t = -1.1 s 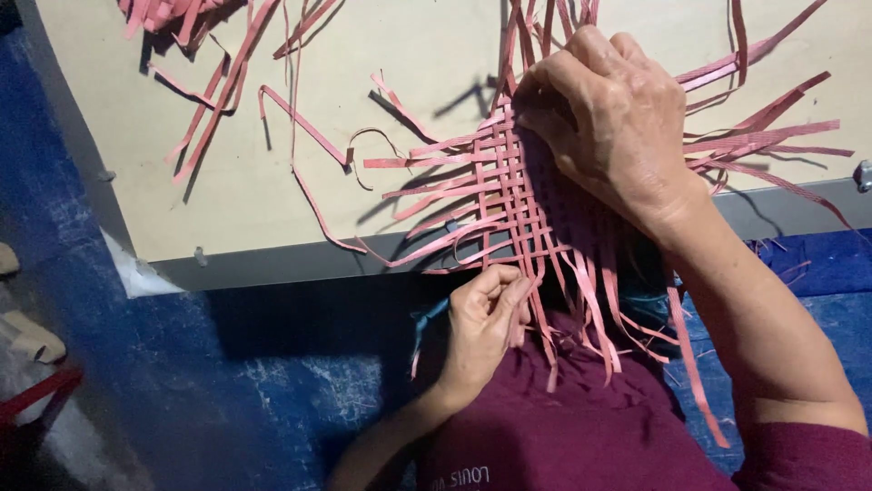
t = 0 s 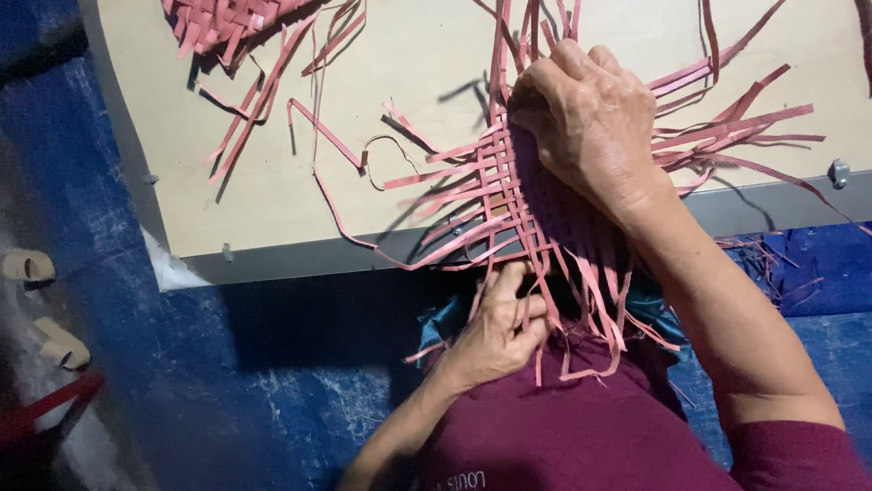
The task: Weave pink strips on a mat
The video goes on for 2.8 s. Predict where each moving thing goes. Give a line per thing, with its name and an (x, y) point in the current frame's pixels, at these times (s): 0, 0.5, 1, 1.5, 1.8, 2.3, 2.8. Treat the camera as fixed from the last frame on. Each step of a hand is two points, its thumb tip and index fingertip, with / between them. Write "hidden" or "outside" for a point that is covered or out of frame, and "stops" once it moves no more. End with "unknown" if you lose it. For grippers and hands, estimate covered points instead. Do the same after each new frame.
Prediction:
partly woven pink strip mat: (545, 194) (547, 193) (544, 184) (547, 159) (548, 134) (544, 129) (550, 171)
left hand: (540, 319)/(536, 325) (558, 338)/(556, 339) (493, 124)/(483, 107) (495, 104)/(496, 101) (491, 67)/(488, 57) (490, 50)/(485, 50) (496, 102)/(508, 92)
right hand: (538, 103)/(538, 92) (517, 106)/(535, 95) (530, 120)/(532, 104) (555, 134)/(537, 93) (535, 57)/(548, 42) (539, 51)/(547, 41) (523, 101)/(551, 85)

